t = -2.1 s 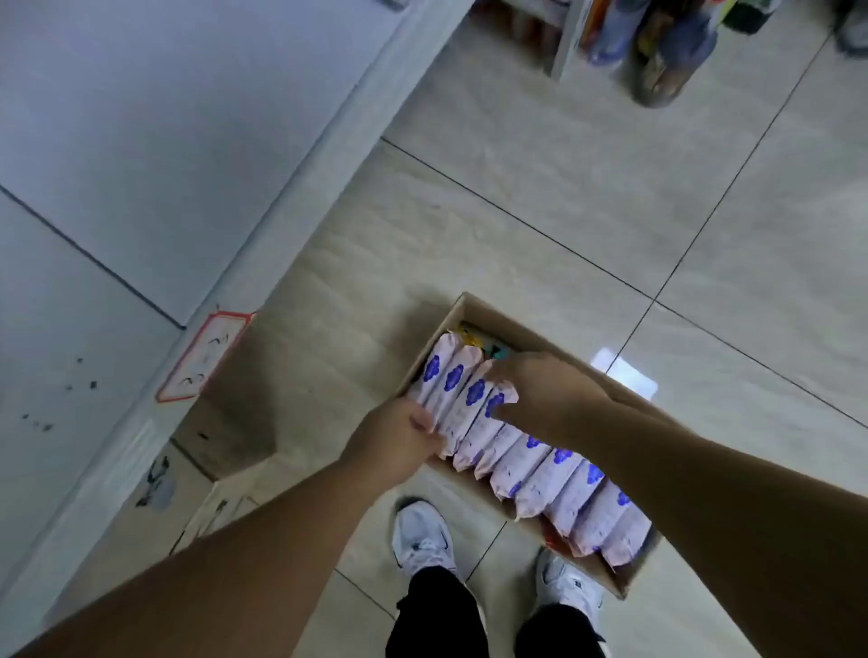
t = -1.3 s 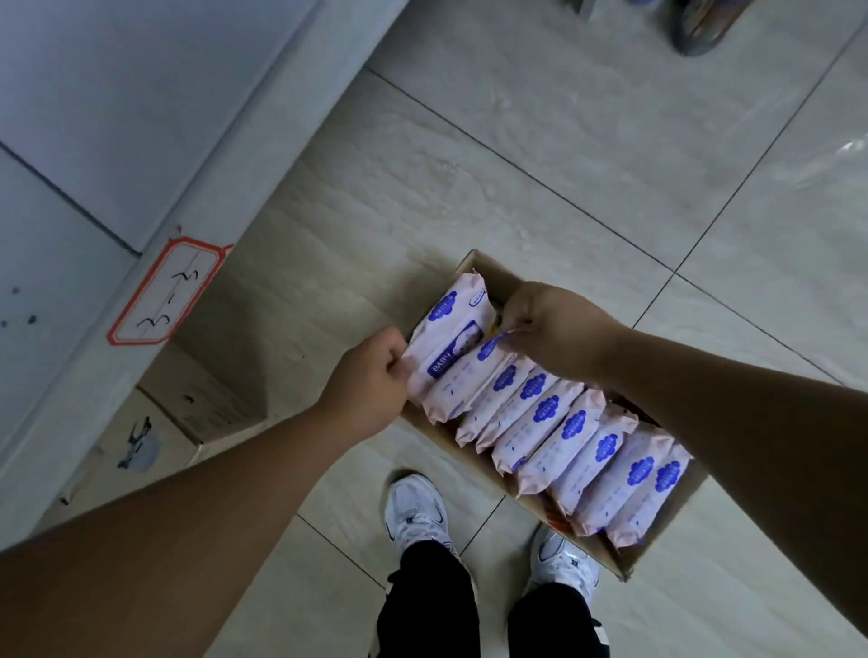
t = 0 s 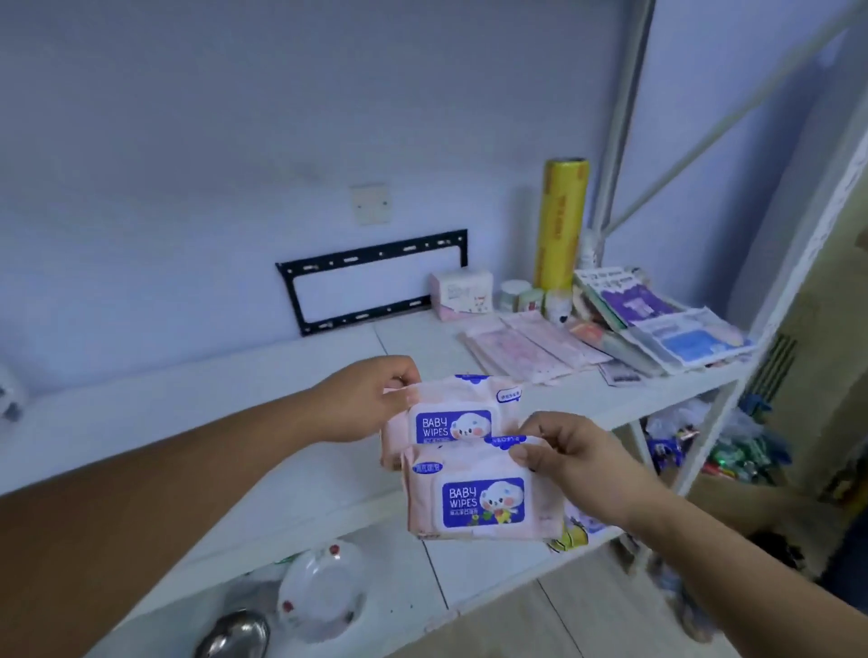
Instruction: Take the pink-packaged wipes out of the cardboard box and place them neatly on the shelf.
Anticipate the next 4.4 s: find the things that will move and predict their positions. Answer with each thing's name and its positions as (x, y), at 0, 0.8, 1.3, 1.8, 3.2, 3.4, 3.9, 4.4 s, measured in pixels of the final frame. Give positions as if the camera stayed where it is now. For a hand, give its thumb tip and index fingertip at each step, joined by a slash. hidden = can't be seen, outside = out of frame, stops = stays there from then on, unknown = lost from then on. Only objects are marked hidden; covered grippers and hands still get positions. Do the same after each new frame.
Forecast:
pink baby wipes pack: (452, 419) (127, 374) (93, 376) (85, 359) (99, 345) (99, 345) (99, 345) hidden
pink baby wipes pack: (484, 491) (153, 414) (98, 413) (88, 392) (84, 371) (84, 371) (84, 371) hidden
left hand: (417, 390)/(414, 398) (88, 356)/(83, 364) (60, 358)/(54, 367) (58, 355)/(56, 360) (81, 359)/(75, 358) (126, 365)/(119, 368) (313, 415)/(313, 417) (503, 567)/(498, 567)
right hand: (516, 447)/(520, 463) (180, 383)/(182, 388) (121, 380)/(117, 385) (104, 362)/(103, 363) (147, 348)/(158, 354) (187, 362)/(198, 368) (358, 409)/(353, 415) (555, 569)/(556, 576)

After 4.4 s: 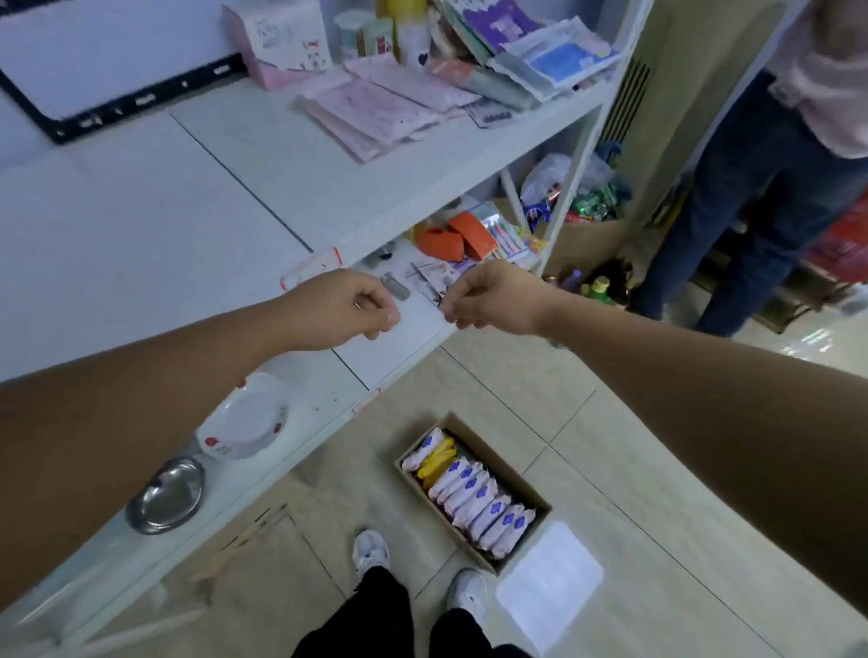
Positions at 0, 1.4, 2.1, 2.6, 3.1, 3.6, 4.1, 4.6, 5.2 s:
pink baby wipes pack: (449, 478) (449, 478) (445, 468) (453, 439) (482, 383) (436, 234) outside outside outside
pink baby wipes pack: (457, 484) (457, 484) (454, 481) (470, 458) (500, 416) (491, 283) (112, 263) outside outside
left hand: (399, 320)/(394, 322) (446, 487)/(438, 478) (436, 476)/(425, 475) (437, 436)/(434, 439) (464, 380)/(456, 383) (411, 223)/(393, 229) outside outside outside
right hand: (451, 308)/(453, 316) (471, 468)/(470, 462) (467, 466)/(462, 466) (483, 444)/(482, 447) (522, 399)/(524, 405) (523, 245)/(539, 256) (197, 184)/(222, 202) outside outside

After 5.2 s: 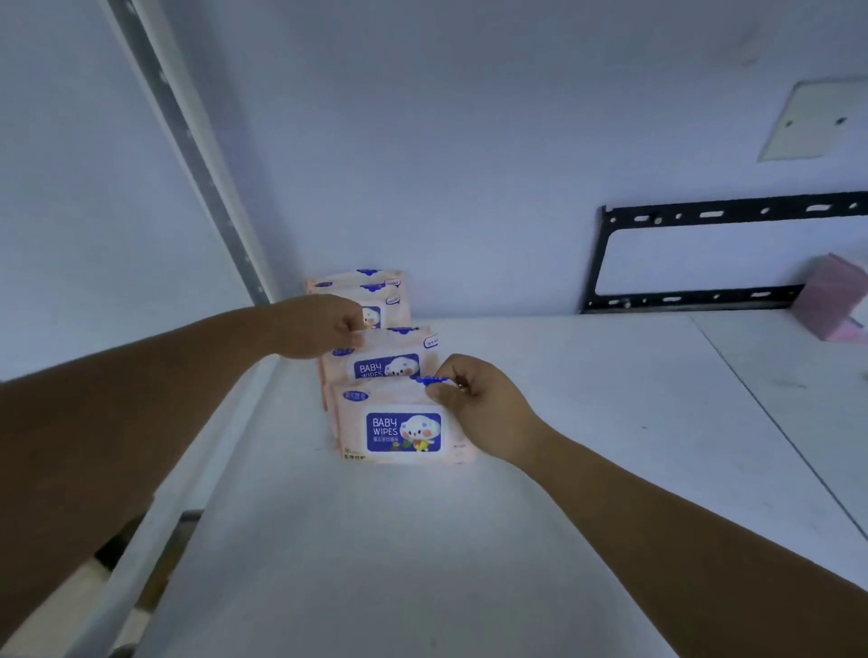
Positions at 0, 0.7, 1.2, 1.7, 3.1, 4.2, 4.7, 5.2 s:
pink baby wipes pack: (384, 358) (355, 306) (358, 298) (344, 304) stops
pink baby wipes pack: (401, 422) (349, 354) (349, 347) (350, 340) stops
left hand: (363, 339)/(353, 340) (338, 299)/(336, 302) (337, 299)/(338, 293) (428, 343)/(423, 335) outside outside outside outside
right hand: (434, 385)/(441, 396) (372, 315)/(372, 316) (377, 310)/(383, 313) (475, 345)/(488, 357) outside outside outside outside

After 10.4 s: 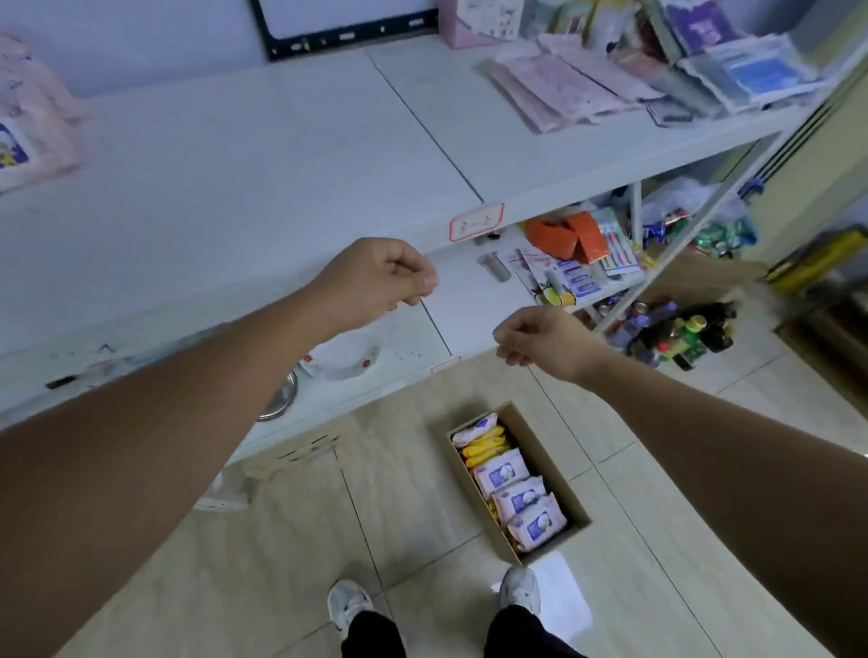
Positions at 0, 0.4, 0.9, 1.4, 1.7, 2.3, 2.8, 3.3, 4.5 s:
pink baby wipes pack: (500, 472) (500, 472) (500, 472) (500, 472) (502, 472) (503, 477) (523, 440) (562, 365) outside
pink baby wipes pack: (519, 498) (519, 498) (519, 498) (519, 498) (518, 498) (516, 507) (532, 466) (586, 409) outside
left hand: (431, 281)/(431, 281) (561, 415)/(557, 414) (545, 465)/(545, 461) (512, 468)/(506, 465) (503, 466)/(493, 458) (499, 465)/(495, 468) (517, 430)/(513, 434) (559, 351)/(551, 356) outside
right hand: (503, 337)/(503, 345) (624, 430)/(625, 435) (606, 467)/(604, 471) (548, 484)/(549, 483) (535, 481)/(534, 473) (527, 487)/(531, 490) (550, 449)/(553, 452) (609, 385)/(627, 392) outside/(27, 261)

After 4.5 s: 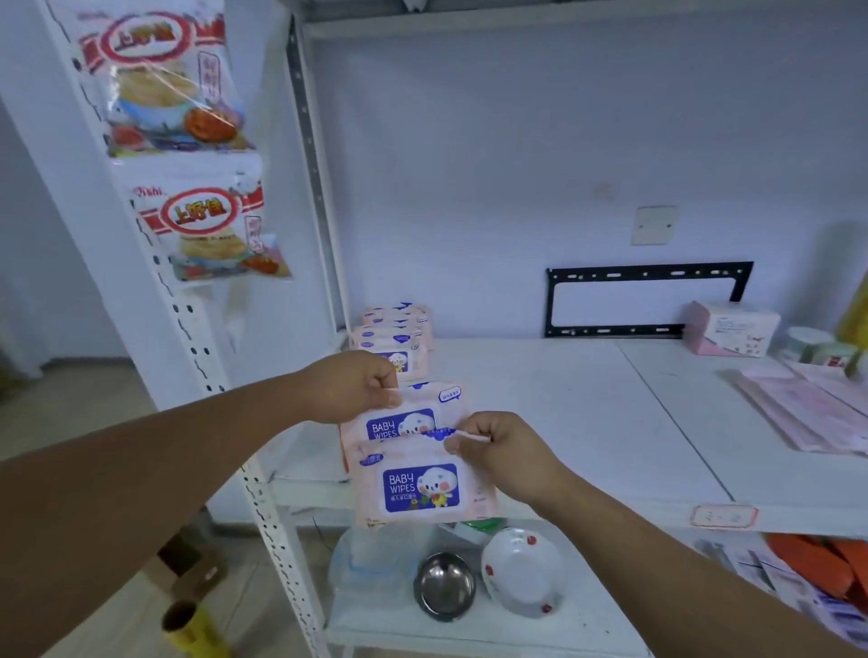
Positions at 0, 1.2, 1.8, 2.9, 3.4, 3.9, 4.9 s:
pink baby wipes pack: (404, 418) (397, 348) (392, 344) (383, 355) (383, 355) hidden hidden
pink baby wipes pack: (420, 480) (389, 375) (381, 370) (379, 378) (379, 378) hidden hidden
left hand: (401, 398)/(388, 403) (384, 349)/(379, 349) (375, 346)/(373, 346) (481, 492)/(481, 493) (597, 626)/(595, 627) outside outside
right hand: (447, 440)/(454, 455) (402, 359)/(407, 369) (393, 355)/(395, 355) (539, 488)/(543, 503) outside outside outside

